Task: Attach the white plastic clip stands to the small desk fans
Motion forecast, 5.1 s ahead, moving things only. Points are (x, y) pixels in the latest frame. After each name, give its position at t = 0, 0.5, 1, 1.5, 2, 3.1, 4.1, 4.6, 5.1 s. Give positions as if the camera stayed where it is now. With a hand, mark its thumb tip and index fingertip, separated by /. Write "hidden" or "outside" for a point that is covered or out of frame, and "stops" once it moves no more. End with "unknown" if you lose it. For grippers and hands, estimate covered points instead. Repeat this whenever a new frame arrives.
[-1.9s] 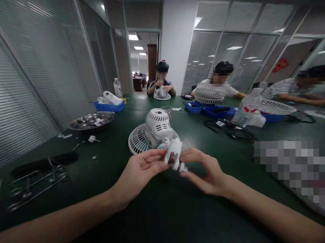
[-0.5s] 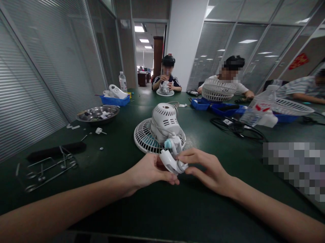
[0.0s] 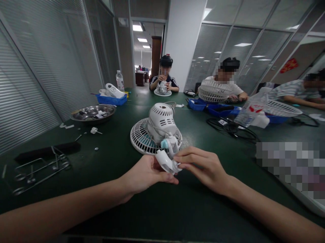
white plastic stand bracket: (166, 162) (167, 161) (167, 161) (166, 162) (163, 162) (167, 159) (172, 160) stops
left hand: (178, 180)/(179, 167) (179, 177)/(180, 170) (178, 177)/(180, 168) (178, 179)/(180, 167) (176, 180)/(177, 164) (177, 173)/(179, 171) (173, 166)/(182, 171) stops
right hand: (183, 168)/(175, 165) (184, 165)/(179, 165) (183, 163)/(180, 166) (182, 168)/(177, 168) (179, 171)/(172, 170) (183, 163)/(180, 167) (185, 160)/(183, 165) stops

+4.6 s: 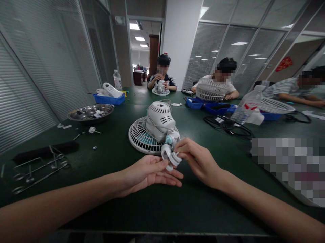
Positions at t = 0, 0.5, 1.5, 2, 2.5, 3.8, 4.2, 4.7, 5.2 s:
white plastic stand bracket: (170, 156) (170, 157) (169, 155) (171, 157) (177, 174) (216, 151) stops
white knob screw: (177, 155) (177, 155) (175, 154) (186, 147) (201, 138) hidden hidden (214, 140) (214, 140)
small metal nut: hidden hidden (170, 174) hidden hidden hidden hidden hidden (197, 150)
left hand: (170, 162)/(178, 167) (171, 161)/(177, 168) (171, 161)/(178, 164) (171, 160)/(173, 168) (187, 192)/(174, 188) (210, 160)/(214, 151) (211, 165)/(214, 153) (157, 136)/(154, 153) (143, 134)/(147, 144)
right hand: (182, 156)/(179, 160) (181, 155)/(179, 158) (177, 152)/(177, 156) (181, 162)/(180, 164) (201, 141)/(205, 139) (206, 139)/(211, 139) (206, 135)/(211, 137) (186, 146)/(179, 139) (165, 172)/(149, 158)

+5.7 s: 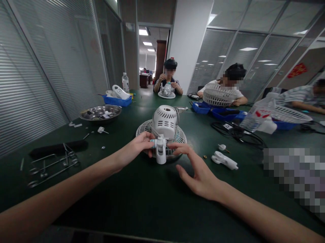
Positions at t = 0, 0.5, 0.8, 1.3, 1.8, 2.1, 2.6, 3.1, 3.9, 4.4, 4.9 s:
left hand: (157, 141)/(157, 141) (159, 141)/(156, 137) (156, 136)/(155, 155) (162, 149)/(158, 143) (157, 137)/(156, 150) (159, 155)/(159, 142) (156, 137)/(154, 150) (156, 134)/(154, 149) (159, 139)/(159, 148) (161, 148)/(157, 143) (159, 147)/(154, 138)
right hand: (180, 168)/(174, 156) (183, 165)/(176, 154) (184, 165)/(175, 155) (184, 166)/(174, 154) (183, 165)/(169, 156) (184, 166)/(170, 156) (184, 171)/(169, 158) (185, 173)/(168, 162) (183, 175)/(170, 154) (183, 174)/(169, 156) (180, 189)/(159, 170)

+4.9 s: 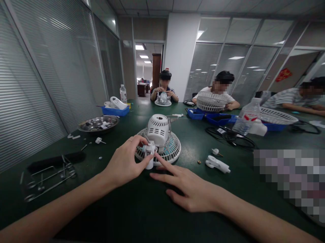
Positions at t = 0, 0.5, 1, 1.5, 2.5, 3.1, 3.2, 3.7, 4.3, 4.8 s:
small white desk fan: (158, 139) (155, 138) (155, 138) (155, 137) (154, 138) (153, 137) (151, 137) (151, 140) (156, 137) (168, 133)
left hand: (151, 154)/(147, 146) (133, 136)/(134, 129) (132, 135)/(135, 127) (133, 134)/(134, 127) (133, 135)/(135, 128) (134, 138)/(138, 128) (133, 138)/(138, 128) (136, 141)/(137, 135) (142, 148)/(143, 132) (155, 143)/(157, 135)
right hand: (173, 194)/(152, 176) (170, 193)/(153, 181) (169, 192)/(153, 180) (169, 193)/(152, 180) (170, 191)/(153, 184) (166, 166)/(153, 158) (158, 153)/(148, 146) (134, 138)/(126, 134) (153, 170)/(137, 160) (169, 161)/(159, 155)

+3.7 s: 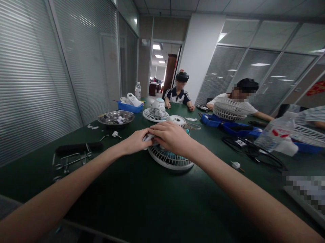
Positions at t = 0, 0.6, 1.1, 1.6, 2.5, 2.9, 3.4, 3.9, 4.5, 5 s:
small white desk fan: (171, 143) (176, 140) (188, 139) (188, 140) (197, 124) (197, 125) (182, 114) (174, 110) (187, 101) (187, 101)
small white desk fan: (156, 111) (156, 111) (156, 111) (160, 110) (159, 116) (163, 124) (173, 142) (172, 141) (171, 139) (176, 134)
round teal cap: (159, 101) (159, 101) (159, 101) (163, 100) (162, 102) (168, 109) (182, 119) (179, 117) (171, 116) (177, 111)
left hand: (156, 141)/(156, 135) (162, 149)/(161, 133) (175, 146)/(176, 138) (164, 115)/(156, 117) (154, 120)/(148, 126) (165, 131)/(155, 137) (167, 158)/(161, 152) (167, 156)/(161, 149) (151, 134)/(149, 133) (152, 135)/(148, 134)
right hand: (156, 138)/(148, 132) (177, 176)/(161, 163) (191, 168)/(180, 159) (188, 170)/(179, 156) (201, 136)/(197, 131) (211, 139)/(209, 125) (191, 122)/(191, 115) (172, 100)/(175, 108) (168, 114)/(175, 118) (174, 110)/(181, 115)

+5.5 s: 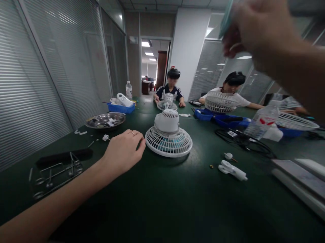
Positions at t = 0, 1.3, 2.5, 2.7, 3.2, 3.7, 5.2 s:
white plastic stand bracket: (233, 170) (233, 170) (203, 140) (203, 140) (197, 136) (203, 140) (198, 145)
round teal cap: (226, 19) hidden hidden hidden hidden hidden (199, 125)
left hand: (145, 140)/(144, 140) (156, 157)/(169, 150) (201, 132)/(190, 124) (201, 132)/(191, 123) (201, 139)/(198, 131) (197, 137)/(200, 133) (195, 144)/(200, 136)
right hand: (225, 35)/(213, 63) (218, 147)/(221, 152) (200, 143)/(206, 138) (199, 142)/(206, 137) (193, 140)/(198, 136) (223, 155)/(223, 154) (188, 150)/(198, 135)

